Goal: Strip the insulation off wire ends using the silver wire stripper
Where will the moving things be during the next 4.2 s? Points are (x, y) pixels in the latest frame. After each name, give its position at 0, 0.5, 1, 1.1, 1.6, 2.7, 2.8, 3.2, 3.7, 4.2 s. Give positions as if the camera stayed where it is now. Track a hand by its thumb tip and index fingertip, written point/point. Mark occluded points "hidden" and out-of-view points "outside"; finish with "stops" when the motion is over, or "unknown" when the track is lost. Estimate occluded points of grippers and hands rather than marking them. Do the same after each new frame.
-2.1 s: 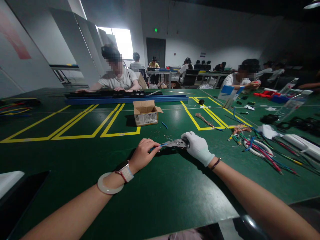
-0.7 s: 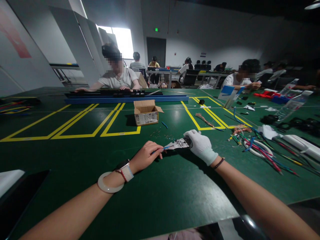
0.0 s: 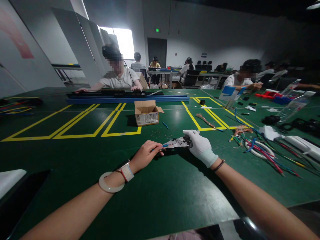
silver wire stripper: (181, 142) (188, 135) (195, 132) (187, 136) (178, 140) stops
blue wire with frayed copper end: (166, 145) (170, 145) (164, 133) (163, 134) (166, 136) (166, 142) (166, 142) (166, 143) (165, 144) (166, 146)
right hand: (192, 142)/(184, 132) (193, 138)/(190, 125) (194, 137)/(190, 125) (191, 138)/(188, 126) (190, 142)/(184, 127) (186, 141)/(184, 139) (186, 141)/(185, 139) (189, 141)/(187, 139) (190, 140)/(184, 134) (189, 138)/(183, 130)

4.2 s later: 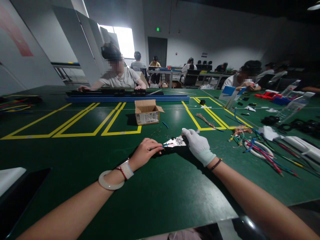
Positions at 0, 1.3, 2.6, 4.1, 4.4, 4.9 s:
right hand: (189, 138)/(183, 130) (189, 139)/(183, 133) (189, 141)/(186, 140) (192, 152)/(189, 134) outside (176, 231)/(179, 230)

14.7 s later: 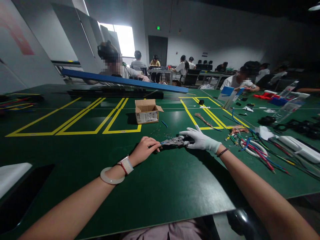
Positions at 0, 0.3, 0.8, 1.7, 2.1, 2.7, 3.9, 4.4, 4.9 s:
silver wire stripper: (178, 141) (177, 135) (179, 137) (189, 131) (179, 136) (177, 138) (178, 139) stops
blue wire with frayed copper end: (163, 144) (162, 140) (164, 140) (165, 135) (167, 134) (166, 136) (163, 143) stops
left hand: (161, 145)/(161, 151) (159, 142)/(160, 149) (161, 142)/(162, 148) (161, 143)/(161, 144) (163, 144)/(161, 147) (161, 143)/(160, 146) (160, 144)/(162, 143) stops
right hand: (188, 146)/(180, 133) (188, 139)/(181, 128) (189, 139)/(183, 127) (197, 135)/(190, 120) (192, 136)/(184, 121) (188, 137)/(181, 126) (191, 136)/(184, 127) (191, 138)/(183, 129) (189, 141)/(184, 137)

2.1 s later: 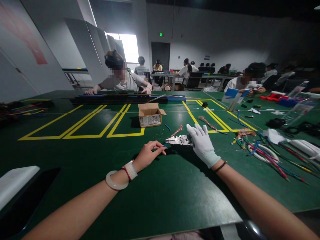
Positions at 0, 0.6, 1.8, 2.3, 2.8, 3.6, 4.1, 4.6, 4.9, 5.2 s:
blue wire with frayed copper end: (170, 138) (169, 140) (166, 146) (166, 146) (166, 147) (167, 147) (166, 146) (166, 148) stops
right hand: (196, 140)/(187, 124) (192, 141)/(185, 129) (195, 140)/(187, 130) (195, 141)/(186, 132) (193, 144)/(188, 140) (195, 142)/(186, 131) (194, 143)/(185, 133) (193, 142)/(187, 137) (195, 140)/(188, 134) (197, 140)/(188, 133)

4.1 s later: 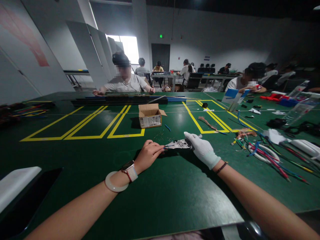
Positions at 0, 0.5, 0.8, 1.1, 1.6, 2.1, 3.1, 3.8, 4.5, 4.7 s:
silver wire stripper: (182, 144) (184, 145) (184, 145) (184, 145) (183, 145) (183, 144) (182, 145) (183, 141) (203, 129) (189, 138)
blue wire with frayed copper end: (166, 147) (167, 149) (168, 150) (168, 150) (168, 150) (169, 149) (168, 149) (167, 144) (172, 142) (173, 152)
right hand: (194, 143)/(185, 134) (193, 143)/(187, 137) (195, 141)/(188, 134) (197, 140)/(188, 133) (197, 141)/(187, 132) (197, 141)/(187, 131) (193, 143)/(186, 135) (196, 141)/(188, 127) (200, 133)/(199, 123) (191, 142)/(186, 131)

